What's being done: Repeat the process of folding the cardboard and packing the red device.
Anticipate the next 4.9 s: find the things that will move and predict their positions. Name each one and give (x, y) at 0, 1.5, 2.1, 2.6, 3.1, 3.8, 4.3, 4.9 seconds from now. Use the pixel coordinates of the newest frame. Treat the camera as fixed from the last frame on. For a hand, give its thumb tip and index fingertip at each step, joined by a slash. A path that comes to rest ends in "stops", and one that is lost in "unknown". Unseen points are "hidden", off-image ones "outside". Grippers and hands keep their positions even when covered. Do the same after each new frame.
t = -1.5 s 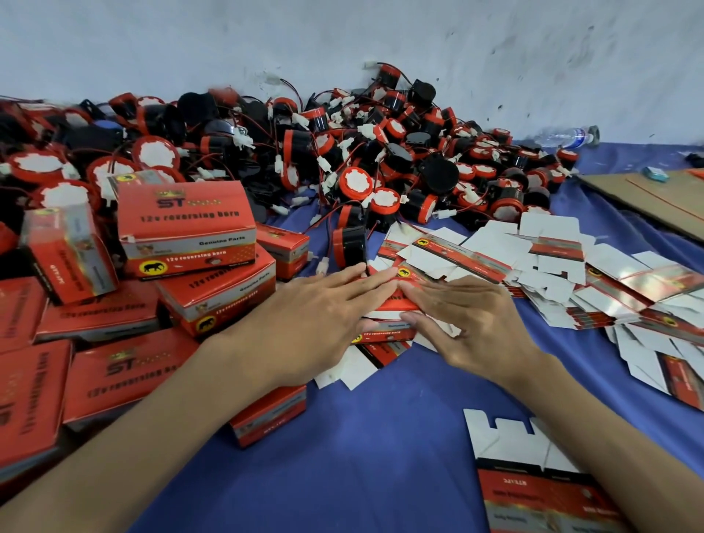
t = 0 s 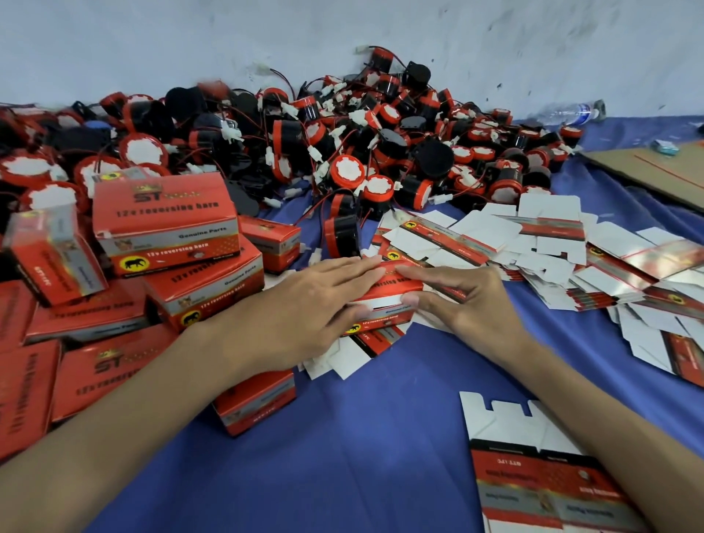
left hand: (372, 304)/(393, 255) (351, 315)/(386, 263) (365, 321)/(383, 262) (375, 293)/(377, 251) (377, 310)/(390, 253) (389, 308)/(390, 249) (398, 309)/(396, 244) (393, 308)/(381, 234)
right hand: (404, 296)/(399, 259) (403, 270)/(389, 260) (405, 271)/(390, 258) (396, 290)/(393, 255) (396, 301)/(396, 265) (401, 304)/(392, 271) (412, 290)/(401, 268) (398, 301)/(392, 275)

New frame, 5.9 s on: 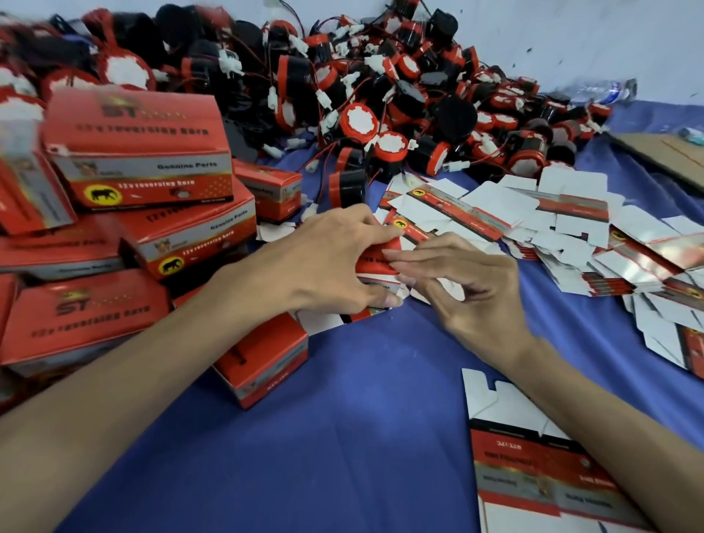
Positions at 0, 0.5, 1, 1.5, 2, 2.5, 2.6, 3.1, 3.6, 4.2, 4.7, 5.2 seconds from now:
red horn box: (376, 266) (360, 254) (370, 251) (374, 252) (382, 252) (287, 203) stops
red and white folding carton: (544, 464) (544, 464) (544, 464) (544, 464) (544, 464) (569, 466) (557, 464) (394, 206) (404, 259) (462, 158) (418, 252) (417, 258)
left hand: (409, 296)/(406, 222) (377, 262)/(381, 228) (381, 263)/(393, 221) (379, 270)/(395, 230) (369, 282)/(389, 230) (524, 397)/(518, 365) (541, 427)/(504, 395) (371, 207)/(392, 208) (379, 264)/(400, 243) (556, 216)/(423, 89) (443, 208)/(386, 192) (438, 202)/(427, 177)
right hand: (404, 268)/(393, 260) (403, 271)/(402, 238) (400, 271)/(398, 246) (402, 273)/(400, 248) (395, 275)/(393, 258) (446, 209)/(436, 235) (452, 195)/(440, 224) (406, 228)/(405, 160) (412, 313)/(416, 150) (397, 229)/(496, 93) (444, 199)/(435, 176) (482, 199)/(460, 181)

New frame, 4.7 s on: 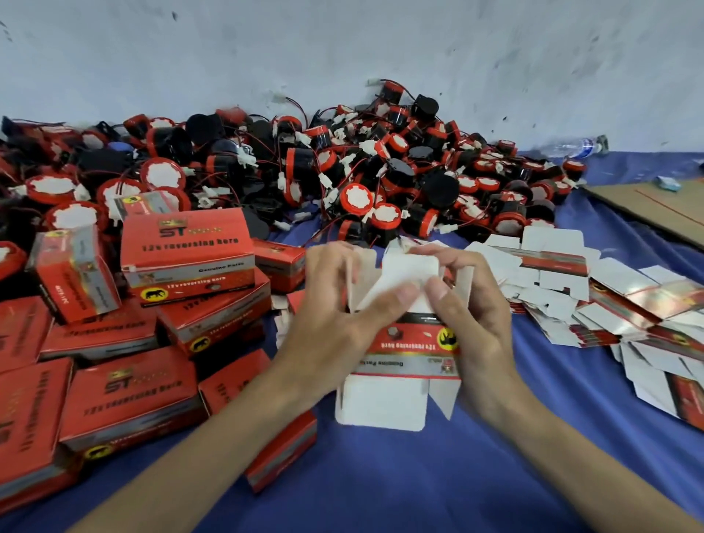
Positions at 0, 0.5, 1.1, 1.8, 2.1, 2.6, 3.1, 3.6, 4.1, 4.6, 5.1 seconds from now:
red and white folding carton: (401, 335) (402, 340) (393, 346) (394, 343) (403, 333) (419, 316) (414, 312) (416, 292) (412, 339) (366, 341) (360, 330)
red and black horn: (346, 259) (346, 259) (346, 259) (346, 259) (346, 259) (346, 259) (346, 259) (346, 259) (346, 259) (339, 246) (445, 200)
red ST reversing horn box: (188, 254) (188, 254) (188, 254) (188, 254) (188, 254) (188, 254) (188, 254) (188, 254) (188, 254) (184, 265) (178, 294)
red ST reversing horn box: (215, 312) (215, 312) (215, 312) (215, 312) (215, 312) (215, 312) (215, 312) (215, 312) (215, 312) (205, 328) (215, 309)
left hand: (423, 291)/(378, 276) (420, 285)/(409, 265) (390, 260)/(396, 297) (387, 278)/(410, 263) unknown
right hand: (425, 282)/(418, 261) (456, 279)/(438, 264) (422, 299)/(398, 333) (441, 294)/(426, 306) unknown

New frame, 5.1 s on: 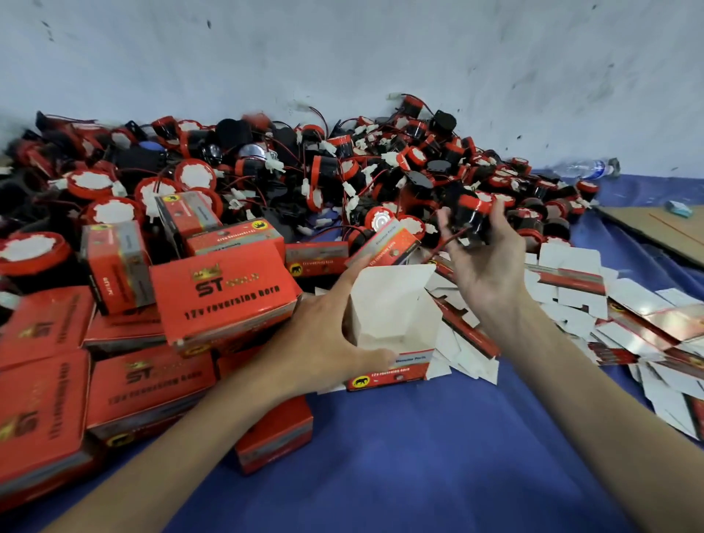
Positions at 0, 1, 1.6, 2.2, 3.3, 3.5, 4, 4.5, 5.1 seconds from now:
red and white folding carton: (393, 335) (390, 345) (388, 335) (386, 336) (387, 336) (390, 343) (390, 349) (390, 356) (392, 349)
red and black horn: (473, 214) (388, 321) (381, 334) hidden hidden (389, 336) hidden hidden hidden
red ST reversing horn box: (225, 291) (217, 329) (211, 330) (205, 336) (163, 348) (165, 346) (160, 356) (138, 366) (125, 370)
red ST reversing horn box: (253, 307) (270, 275) (272, 277) (270, 277) (254, 299) stops
left hand: (401, 358)/(378, 248) (400, 360)/(365, 255) (393, 333)/(362, 272) (386, 354)/(370, 285) (385, 301)/(388, 263) (398, 310)/(393, 272) (388, 327)/(393, 299) (390, 344)/(404, 297) (393, 361)/(411, 307)
right hand: (485, 200)/(462, 201) (402, 330)/(366, 286) (448, 336)/(436, 305) (367, 321)/(355, 307) (364, 336)/(352, 336) (424, 286)/(404, 285) (440, 297)/(433, 284) (411, 343)/(408, 310) (423, 358)/(434, 355)

